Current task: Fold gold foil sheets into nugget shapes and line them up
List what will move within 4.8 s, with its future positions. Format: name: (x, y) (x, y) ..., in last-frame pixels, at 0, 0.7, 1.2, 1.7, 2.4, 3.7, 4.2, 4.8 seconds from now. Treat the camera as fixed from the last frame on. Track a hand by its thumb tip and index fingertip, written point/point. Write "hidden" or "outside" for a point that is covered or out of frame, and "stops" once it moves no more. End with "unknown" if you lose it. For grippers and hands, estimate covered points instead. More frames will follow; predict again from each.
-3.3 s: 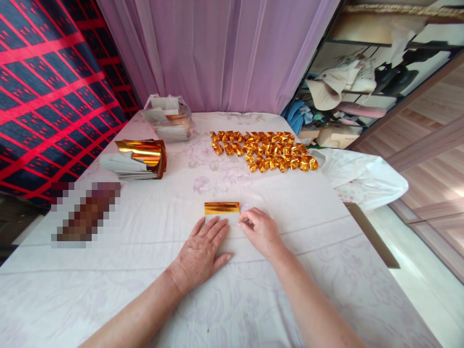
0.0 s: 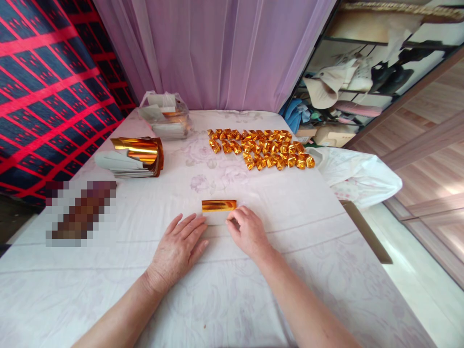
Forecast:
right hand: (229, 221)/(229, 223) (225, 220)/(228, 223) (233, 220)/(235, 224) (238, 221)/(240, 224) (244, 215)/(240, 216) (233, 220)/(230, 223) (233, 221)/(230, 223) (222, 223)/(229, 221)

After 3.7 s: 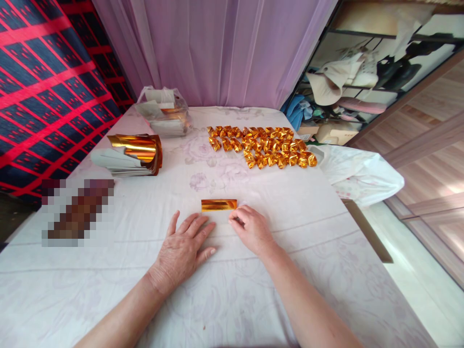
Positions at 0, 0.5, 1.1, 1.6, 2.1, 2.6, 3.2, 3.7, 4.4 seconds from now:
left hand: (216, 247)/(215, 226) (207, 243)/(209, 226) (207, 243)/(209, 226) (207, 243)/(209, 226) (213, 244)/(215, 225) (207, 241)/(209, 225) (201, 237)/(203, 226) (201, 237)/(206, 215) (202, 237)/(205, 215)
right hand: (233, 220)/(230, 222) (233, 220)/(230, 223) (222, 222)/(229, 221) (231, 222)/(230, 222) (225, 221)/(229, 219) (238, 221)/(235, 223) (236, 218)/(233, 210) (234, 219)/(230, 209) (238, 216)/(232, 213)

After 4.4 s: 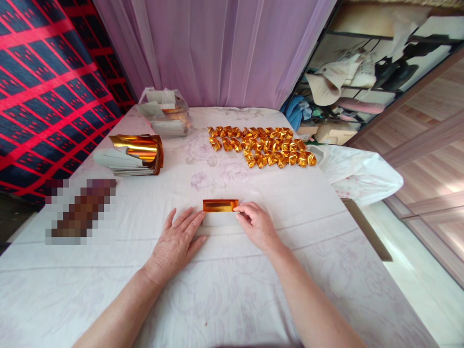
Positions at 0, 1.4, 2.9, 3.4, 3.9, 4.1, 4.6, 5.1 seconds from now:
left hand: (203, 235)/(206, 214) (202, 235)/(207, 227) (204, 232)/(207, 222) (201, 226)/(203, 222) (204, 229)/(201, 225) (203, 228)/(200, 227) (199, 223)/(198, 226) (195, 220)/(197, 215)
right hand: (239, 214)/(233, 212) (235, 216)/(229, 212) (236, 219)/(230, 217) (235, 216)/(239, 226) (234, 216)/(245, 229) (233, 216)/(245, 229) (231, 223)/(235, 225) (229, 228)/(231, 231)

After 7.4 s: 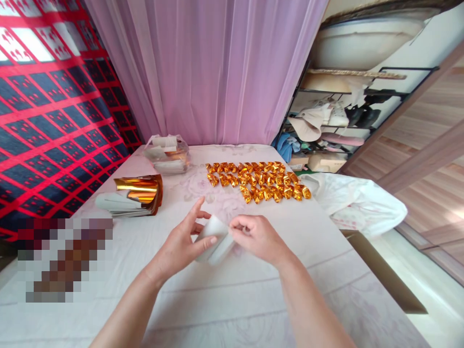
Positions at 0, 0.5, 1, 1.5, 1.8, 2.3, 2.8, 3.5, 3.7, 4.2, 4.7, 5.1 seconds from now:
gold foil sheet with white backing: (215, 240) (218, 233) (220, 260) (223, 261) (223, 260) (223, 262) (221, 260) (220, 255) stops
left hand: (213, 237)/(204, 199) (211, 225)/(209, 222) (202, 253)/(198, 229) (223, 292)/(226, 264) (226, 293)/(226, 262) (226, 289)/(227, 270) (215, 279)/(218, 276) (212, 269)/(220, 254) (213, 271)/(219, 258) (234, 297)/(236, 265) stops
right hand: (232, 231)/(232, 238) (235, 229)/(236, 234) (240, 257)/(239, 266) (244, 260)/(237, 252) (252, 275)/(237, 268) (248, 274)/(237, 268) (244, 271)/(238, 271) (240, 257)/(243, 266) stops

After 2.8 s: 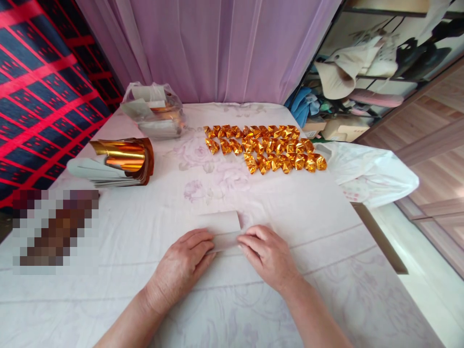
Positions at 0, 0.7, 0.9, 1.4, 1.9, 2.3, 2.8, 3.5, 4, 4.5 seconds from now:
left hand: (213, 252)/(216, 248) (210, 242)/(219, 227) (211, 244)/(218, 230) (231, 265)/(235, 238) (232, 268)/(235, 237) (232, 267)/(234, 238) stops
right hand: (243, 243)/(237, 242) (240, 230)/(242, 238) (239, 229)/(242, 237) (239, 229)/(242, 237) (241, 228)/(243, 235) (242, 229)/(243, 235) (242, 229)/(243, 230) (240, 232)/(237, 228) (243, 232)/(236, 228) (241, 229)/(234, 227)

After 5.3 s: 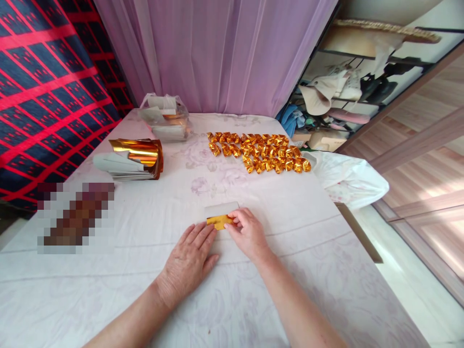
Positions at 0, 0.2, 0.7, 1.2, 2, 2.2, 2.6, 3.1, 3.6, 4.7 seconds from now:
left hand: (217, 252)/(217, 231) (217, 252)/(217, 231) (224, 255)/(223, 232) (219, 252)/(216, 232) (226, 251)/(221, 227) (224, 252)/(220, 226) (221, 256)/(221, 230) (222, 256)/(221, 230) (222, 253)/(221, 229) (223, 239)/(224, 221)
right hand: (229, 224)/(227, 218) (227, 225)/(226, 220) (234, 224)/(226, 220) (233, 224)/(226, 220) (233, 223)/(226, 222) (233, 224)/(225, 221) (233, 226)/(224, 222) (229, 245)/(227, 220) (232, 242)/(233, 216) (228, 240)/(230, 215)

